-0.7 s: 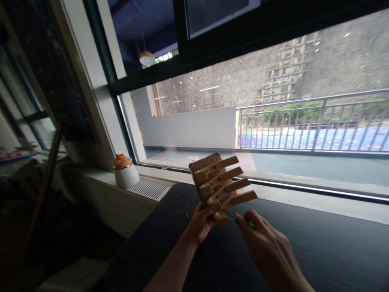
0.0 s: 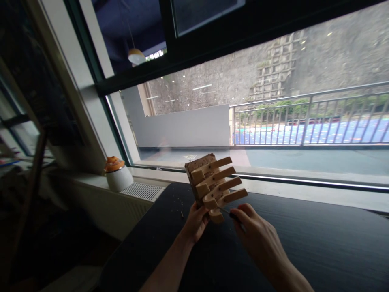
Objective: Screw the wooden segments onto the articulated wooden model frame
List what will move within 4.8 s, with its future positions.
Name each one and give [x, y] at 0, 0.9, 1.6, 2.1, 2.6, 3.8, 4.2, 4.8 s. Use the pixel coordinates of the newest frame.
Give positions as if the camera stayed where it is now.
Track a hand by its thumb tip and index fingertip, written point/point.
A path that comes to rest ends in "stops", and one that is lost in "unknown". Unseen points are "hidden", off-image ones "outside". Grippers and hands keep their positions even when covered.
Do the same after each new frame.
left hand: [212, 204]/[209, 197] [213, 204]/[210, 197] [214, 205]/[210, 197] [216, 207]/[212, 198] [216, 207]/[212, 199] [216, 206]/[211, 199] [217, 206]/[212, 198] [219, 209]/[214, 200]
right hand: [238, 219]/[230, 216] [236, 219]/[230, 219] [236, 219]/[227, 218] [237, 224]/[227, 221] [235, 220]/[231, 217] [236, 220]/[231, 220] [237, 222]/[233, 222] [236, 221]/[234, 227]

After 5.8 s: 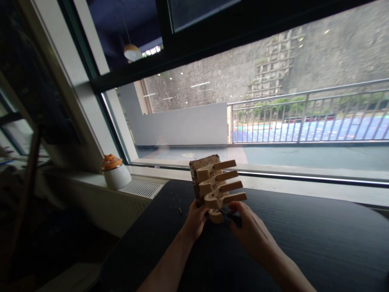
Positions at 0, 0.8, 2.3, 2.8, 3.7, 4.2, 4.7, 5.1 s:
right hand: [236, 221]/[227, 209] [232, 213]/[231, 211] [231, 214]/[230, 218] [234, 214]/[227, 212] [234, 214]/[229, 215] [235, 218]/[228, 208] [231, 212]/[228, 214] [233, 218]/[228, 207]

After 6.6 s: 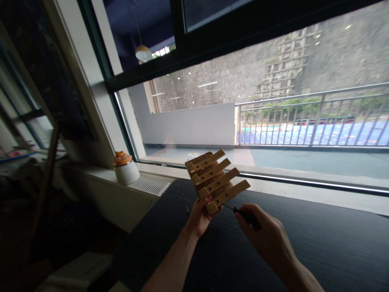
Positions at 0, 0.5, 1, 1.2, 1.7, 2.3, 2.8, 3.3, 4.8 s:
wooden model with curved segments: [215, 180] [218, 181] [218, 183] [217, 183] [220, 185] [219, 185] [218, 186] [221, 187] [224, 189]
black-handled screwdriver: [241, 213] [240, 214] [237, 216] [236, 216] [237, 216] [236, 215] [233, 211] [237, 215] [234, 219]
left hand: [212, 196]/[212, 190] [214, 197]/[213, 191] [216, 201]/[211, 194] [217, 201]/[211, 193] [218, 201]/[212, 194] [219, 201]/[213, 194] [218, 200]/[212, 193] [219, 202]/[214, 194] [222, 204]/[216, 196]
right hand: [239, 215]/[240, 212] [238, 217]/[238, 214] [237, 218]/[234, 217] [238, 218]/[233, 218] [238, 217]/[236, 218] [236, 214]/[236, 214] [239, 214]/[235, 212] [241, 219]/[237, 214] [238, 222]/[234, 219]

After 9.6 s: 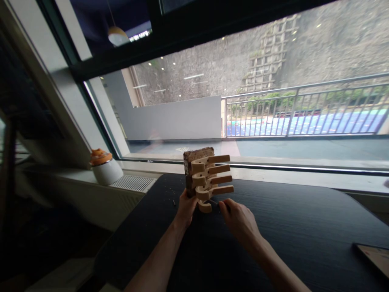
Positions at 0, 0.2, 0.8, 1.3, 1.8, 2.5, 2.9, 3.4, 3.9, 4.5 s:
wooden model with curved segments: [207, 178] [206, 179] [209, 180] [219, 194] [222, 194] stops
black-handled screwdriver: [218, 204] [219, 205] [231, 202] [249, 190] [252, 189] [253, 187] [255, 187] [254, 188] [250, 184] [254, 186]
left hand: [204, 193]/[198, 186] [204, 193]/[199, 186] [201, 189]/[203, 190] [202, 198]/[200, 207] [211, 217]/[207, 208] [212, 219]/[215, 208] [214, 218]/[216, 207] [212, 218]/[213, 205] [172, 203]/[177, 202] [183, 191]/[184, 191]
right hand: [222, 203]/[222, 212] [223, 208]/[220, 204] [231, 200]/[232, 212] [241, 193]/[241, 189] [246, 191]/[245, 189] [247, 190]/[247, 191] [248, 190]/[248, 191] [249, 191]/[249, 193] [253, 184]/[247, 191] [249, 188]/[249, 195]

